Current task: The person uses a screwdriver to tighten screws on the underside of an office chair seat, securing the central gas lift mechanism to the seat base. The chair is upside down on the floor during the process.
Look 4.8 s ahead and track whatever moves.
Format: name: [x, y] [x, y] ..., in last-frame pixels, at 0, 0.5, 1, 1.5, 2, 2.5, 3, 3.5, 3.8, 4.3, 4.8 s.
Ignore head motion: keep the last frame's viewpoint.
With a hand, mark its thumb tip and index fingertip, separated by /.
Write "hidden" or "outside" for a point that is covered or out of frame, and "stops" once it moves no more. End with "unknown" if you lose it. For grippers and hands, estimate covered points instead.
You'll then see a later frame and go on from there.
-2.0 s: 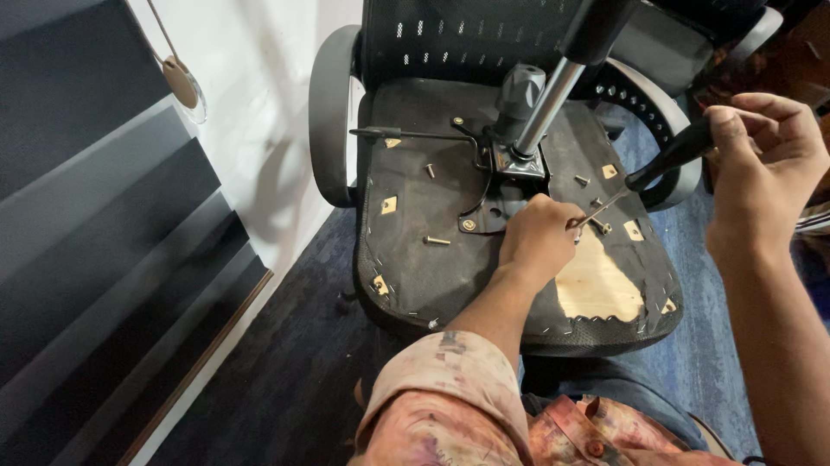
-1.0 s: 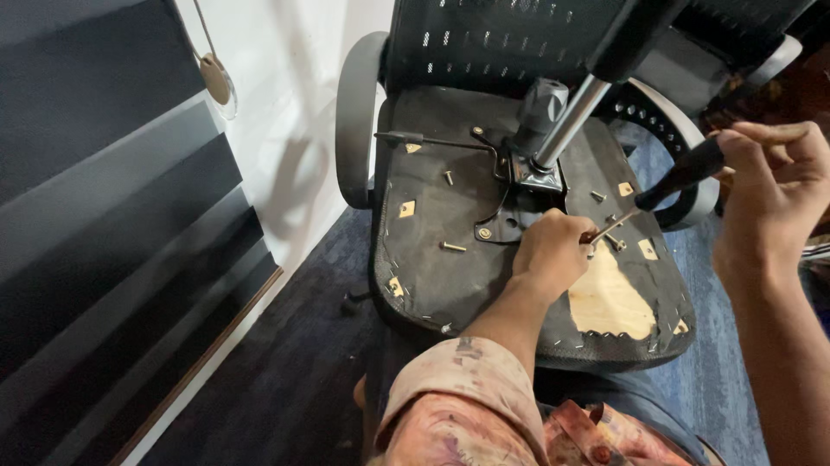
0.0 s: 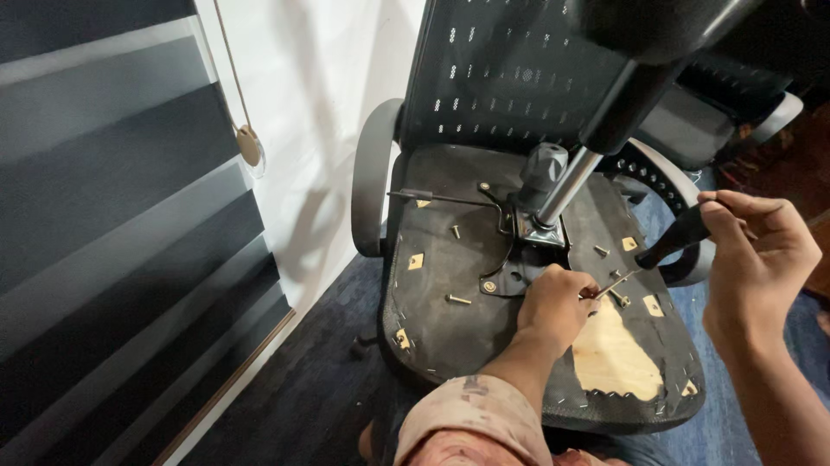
right hand: [712, 204]/[722, 203] [702, 206]/[699, 195] [713, 214]/[715, 215] [698, 206]/[719, 194] [707, 197]/[712, 197] [713, 206]/[719, 194] [717, 200]/[713, 191] [719, 206]/[715, 205] [708, 206]/[725, 203] [706, 213]/[724, 221] [702, 214]/[726, 224]

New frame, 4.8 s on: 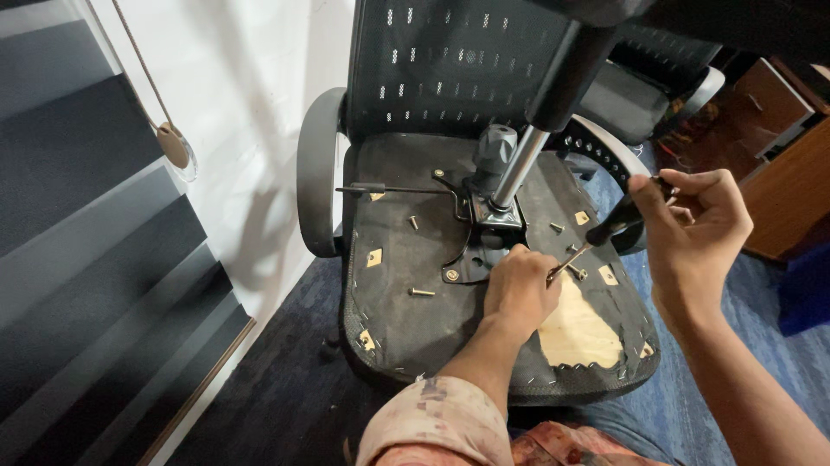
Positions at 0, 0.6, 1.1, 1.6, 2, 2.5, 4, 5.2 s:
right hand: [642, 179]/[664, 186] [652, 190]/[662, 189] [664, 189]/[670, 190] [640, 183]/[657, 180] [640, 185]/[651, 182] [631, 195]/[648, 190] [616, 197]/[648, 198] [631, 193]/[658, 195]

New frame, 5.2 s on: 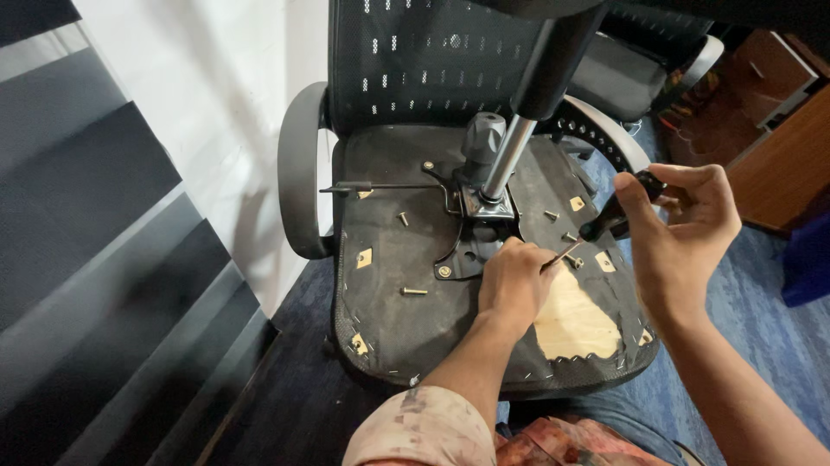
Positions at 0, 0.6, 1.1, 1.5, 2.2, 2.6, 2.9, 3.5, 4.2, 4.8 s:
right hand: [624, 178]/[652, 179] [651, 186]/[655, 177] [642, 192]/[652, 184] [640, 182]/[649, 175] [648, 166]/[662, 170] [621, 185]/[644, 155] [616, 184]/[647, 170] [633, 175]/[641, 160] [619, 174]/[636, 154] [618, 187]/[630, 163]

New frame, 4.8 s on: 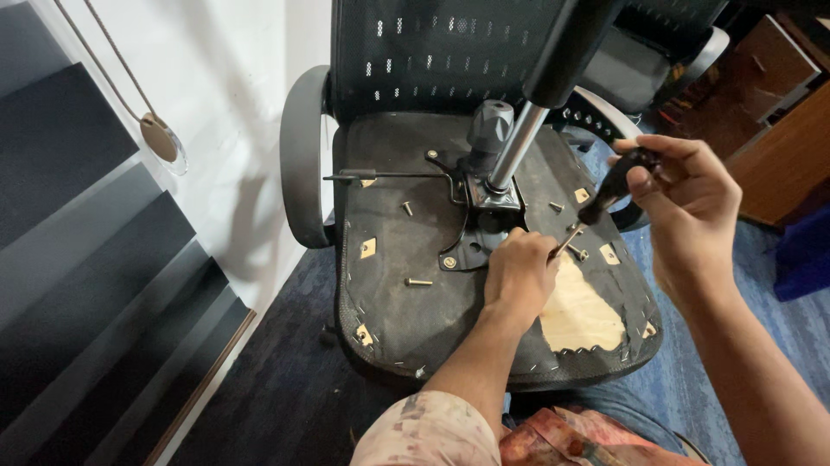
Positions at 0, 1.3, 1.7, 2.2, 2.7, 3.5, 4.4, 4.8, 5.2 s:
right hand: [630, 174]/[641, 151] [648, 151]/[651, 157] [647, 148]/[646, 161] [647, 149]/[648, 149] [644, 148]/[651, 149] [645, 153]/[654, 137] [650, 149]/[652, 143] [653, 149]/[659, 146] [650, 147]/[646, 141]

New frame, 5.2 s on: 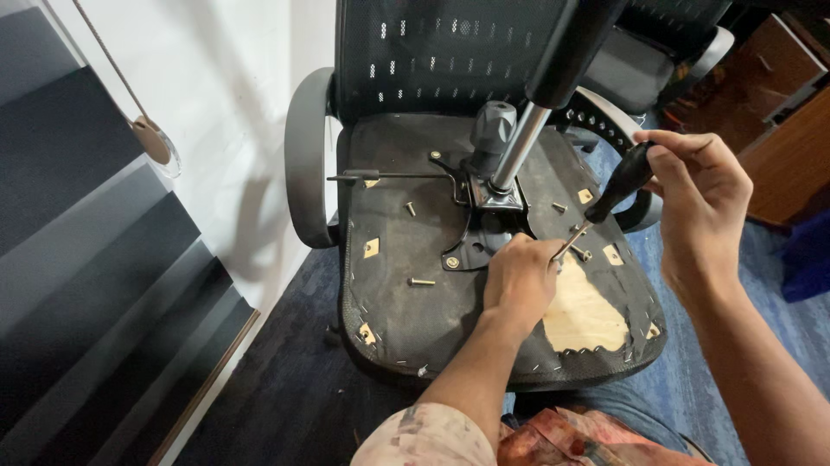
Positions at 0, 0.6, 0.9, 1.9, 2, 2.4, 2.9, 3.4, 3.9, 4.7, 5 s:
left hand: [557, 262]/[559, 256] [561, 260]/[561, 246] [562, 262]/[561, 238] [565, 261]/[559, 238] [562, 266]/[558, 242] [562, 260]/[555, 239] [563, 262]/[557, 234] [559, 262]/[562, 240] [558, 265]/[567, 237] [562, 268]/[561, 226] [560, 267]/[556, 229]
right hand: [657, 147]/[654, 141] [659, 148]/[666, 143] [672, 146]/[675, 135] [661, 155]/[676, 141] [663, 158]/[666, 149] [670, 156]/[679, 141] [663, 152]/[674, 140] [657, 148]/[670, 134] [648, 145]/[655, 142] stops

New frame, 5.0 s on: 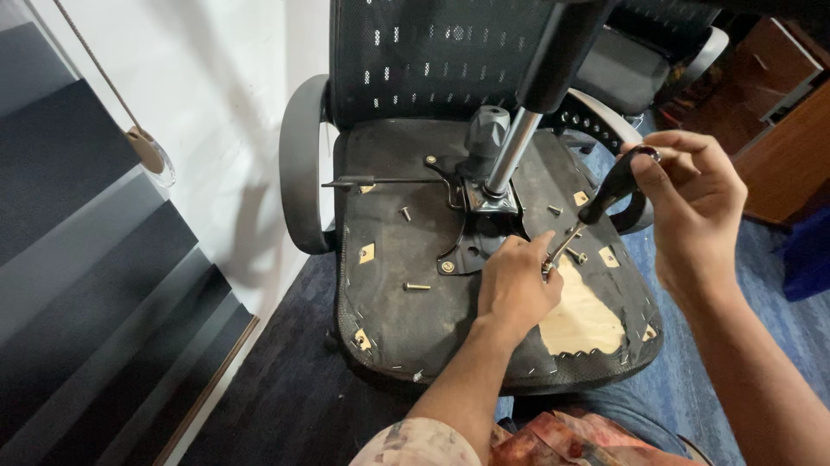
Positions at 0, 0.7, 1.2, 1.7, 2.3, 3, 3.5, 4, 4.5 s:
right hand: [637, 158]/[645, 147] [658, 152]/[661, 142] [661, 154]/[669, 149] [669, 149]/[671, 141] [664, 147]/[669, 140] [647, 147]/[652, 151] [649, 150]/[645, 140] [648, 150]/[650, 143] [648, 143]/[649, 139]

